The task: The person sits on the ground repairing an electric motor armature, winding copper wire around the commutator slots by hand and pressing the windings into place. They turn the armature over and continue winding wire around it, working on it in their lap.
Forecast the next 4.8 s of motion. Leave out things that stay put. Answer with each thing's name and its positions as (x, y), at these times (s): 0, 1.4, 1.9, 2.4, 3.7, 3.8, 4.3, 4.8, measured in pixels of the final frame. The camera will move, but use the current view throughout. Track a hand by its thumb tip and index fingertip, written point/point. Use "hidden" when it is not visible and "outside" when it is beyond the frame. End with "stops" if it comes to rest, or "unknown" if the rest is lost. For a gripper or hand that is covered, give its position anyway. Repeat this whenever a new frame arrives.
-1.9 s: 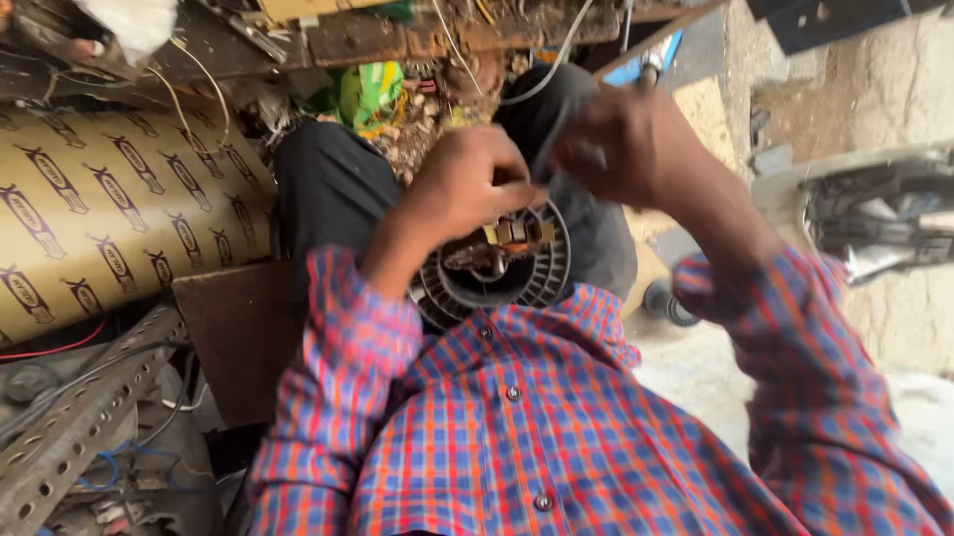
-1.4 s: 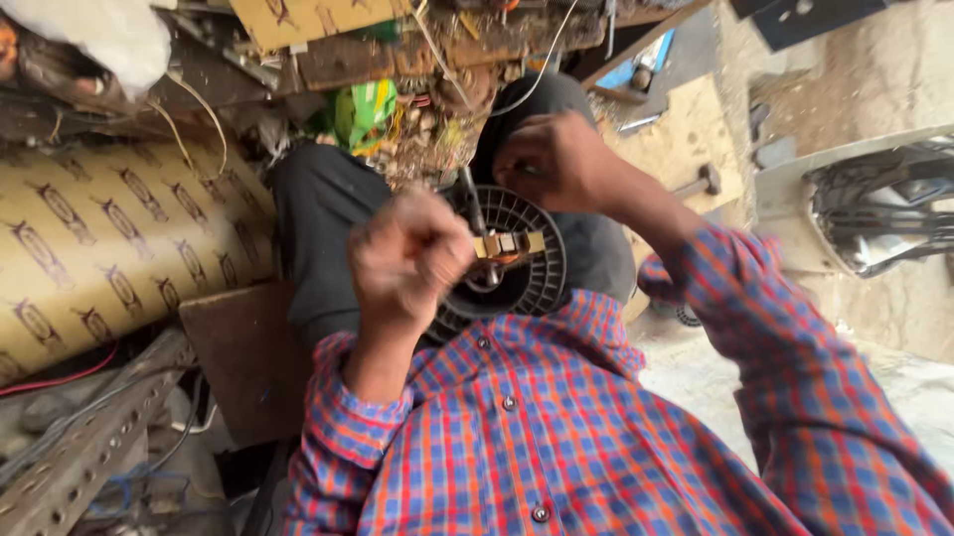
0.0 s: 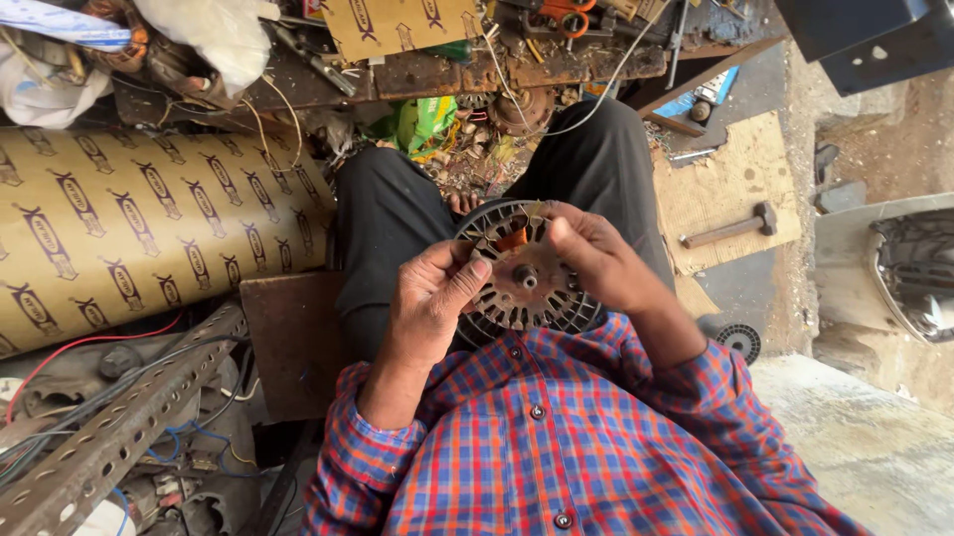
slotted motor armature with steel shaft: (520, 271) (536, 288) (525, 272) (525, 270) (534, 283) stops
thin copper wire: (534, 226) (574, 272) (618, 237) (538, 256) (526, 232) (545, 226) (530, 272) (540, 320)
left hand: (482, 264)/(490, 264) (486, 323)/(482, 288) (488, 290)/(485, 266) (528, 290)/(524, 273) (508, 288)/(506, 283) (536, 254)/(526, 251) (521, 309)/(515, 307) (534, 262)/(527, 252)
right hand: (559, 225)/(519, 222) (583, 287)/(552, 260) (554, 292)/(551, 262) (566, 266)/(550, 251) (525, 212)/(524, 203) (576, 193)/(566, 184) (541, 254)/(530, 248) (570, 359)/(545, 342)

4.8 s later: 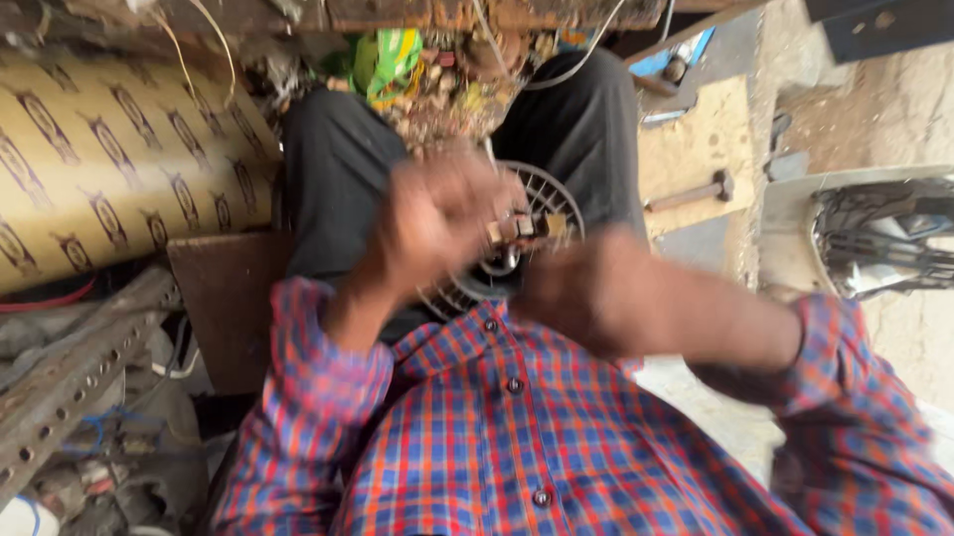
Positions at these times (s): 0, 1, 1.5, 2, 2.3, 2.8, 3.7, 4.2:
slotted motor armature with steel shaft: (511, 232) (511, 232) (511, 232) (511, 232) (511, 232) (511, 232) (530, 233) (526, 195)
thin copper wire: (519, 275) (571, 166) (517, 188) (513, 253) (563, 181) (510, 177) (514, 169) (535, 153)
left hand: (511, 210)/(503, 198) (556, 178)/(534, 171) (488, 229)/(477, 233) (511, 283)/(515, 277) (574, 194)/(537, 169) (490, 211)/(474, 207) (535, 258)/(547, 222) (529, 223)/(542, 206)
right hand: (553, 319)/(525, 300) (578, 179)/(573, 161) (538, 162)/(530, 151) (538, 247)/(517, 229) (583, 189)/(579, 188) (548, 163)/(541, 150) (514, 166)/(508, 154) (505, 139)/(515, 124)

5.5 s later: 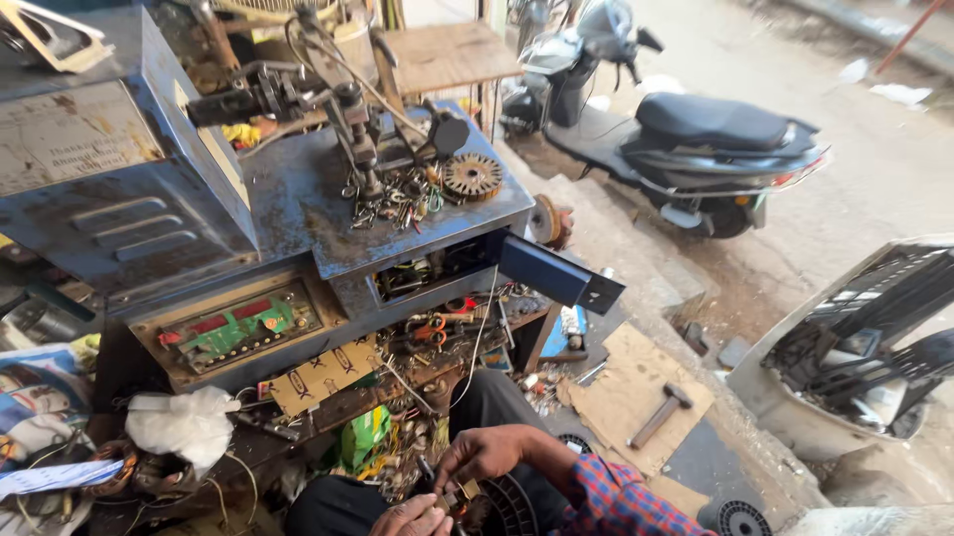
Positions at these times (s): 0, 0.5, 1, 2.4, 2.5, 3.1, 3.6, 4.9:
thin copper wire: (440, 488) (441, 476) (445, 476) (442, 479) (441, 479) (443, 481) (440, 469) outside
left hand: (463, 498)/(450, 484) (470, 474)/(454, 462) (472, 470)/(456, 457) (460, 490)/(442, 473) (464, 488)/(445, 477) (454, 496)/(440, 489) (427, 471)/(419, 477) (440, 483)/(437, 475)
right hand: (431, 504)/(413, 509) (419, 497)/(403, 500) (425, 492)/(417, 496) (425, 492)/(414, 495) (422, 490)/(413, 492) (424, 490)/(421, 491) (444, 462)/(440, 456) outside

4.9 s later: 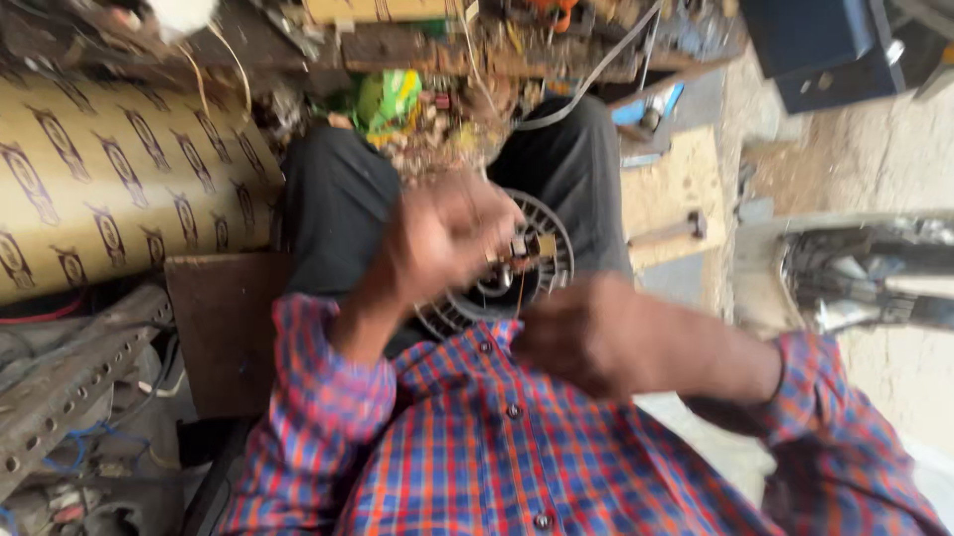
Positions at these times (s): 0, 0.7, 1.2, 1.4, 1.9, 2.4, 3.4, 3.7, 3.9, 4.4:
thin copper wire: (520, 298) (511, 286) (581, 174) (581, 174) (581, 174) (486, 211) (561, 186) (526, 293) (509, 207) (509, 259)
left hand: (512, 220)/(510, 209) (520, 282)/(527, 265) (372, 206)/(379, 202) (348, 180)/(357, 181) (469, 276)/(492, 260) (491, 264)/(490, 241) (545, 198)/(527, 188) (487, 277)/(487, 268) (476, 250)/(472, 249) (508, 300)/(505, 294)
right hand: (553, 366)/(531, 342) (523, 340)/(500, 317) (636, 194)/(659, 157) (894, 365)/(924, 360) (679, 259)/(677, 247) (505, 220)/(493, 214) (569, 183)/(575, 170) (545, 305)/(523, 292) (525, 184)/(519, 174) (524, 242)/(527, 235)

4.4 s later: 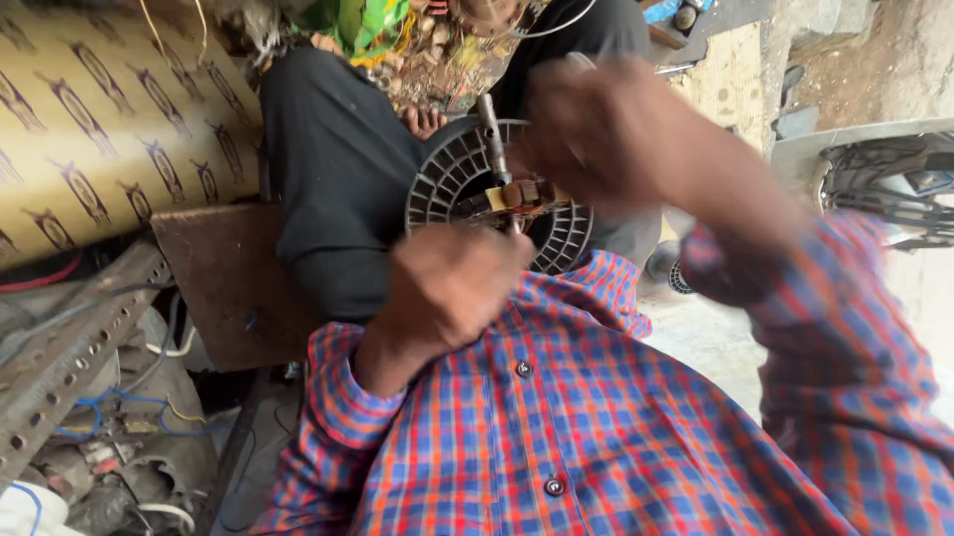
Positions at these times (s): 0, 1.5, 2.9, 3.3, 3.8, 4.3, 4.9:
slotted motor armature with steel shaft: (510, 199) (510, 199) (488, 165) (488, 165) (501, 169) (511, 166) (521, 164)
thin copper wire: (514, 201) (566, 115) (619, 105) (619, 105) (564, 119) (508, 133) (528, 137)
left hand: (514, 248)/(510, 242) (554, 135)/(538, 129) (492, 156)/(499, 115) (522, 173)/(551, 132) (522, 171)/(536, 150) (522, 170)/(526, 149) (524, 181)/(521, 156)
right hand: (530, 181)/(533, 173) (587, 107)/(588, 103) (643, 151)/(671, 107) (601, 163)/(643, 98) (617, 160)/(652, 95) (518, 141)/(472, 131) (513, 173)/(487, 155)

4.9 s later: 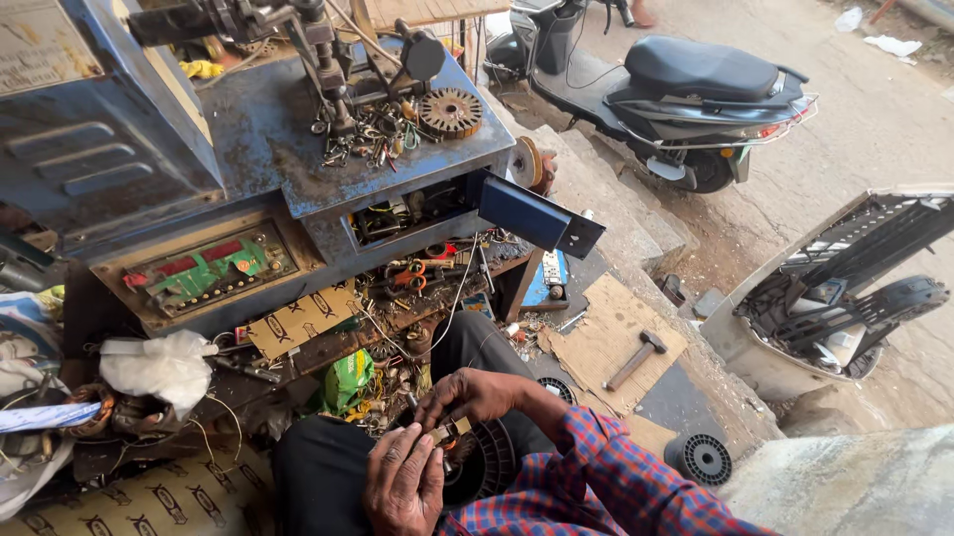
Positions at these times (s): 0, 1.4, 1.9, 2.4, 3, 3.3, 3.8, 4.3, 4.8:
thin copper wire: (425, 417) (438, 418) (479, 351) stops
left hand: (440, 445)/(430, 430) (443, 449)/(431, 442) (445, 455)/(432, 445) (444, 453)/(432, 442) (467, 448)/(459, 436) (464, 446)/(461, 432) (469, 446)/(464, 433) (470, 437)/(461, 429) (423, 427)/(414, 413)
right hand: (425, 442)/(405, 439) (423, 431)/(418, 428) (422, 427)/(415, 424) (421, 426)/(414, 423) (423, 426)/(415, 419) (421, 424)/(416, 419) (421, 420)/(415, 415) (421, 421)/(415, 417) (422, 429)/(419, 425)

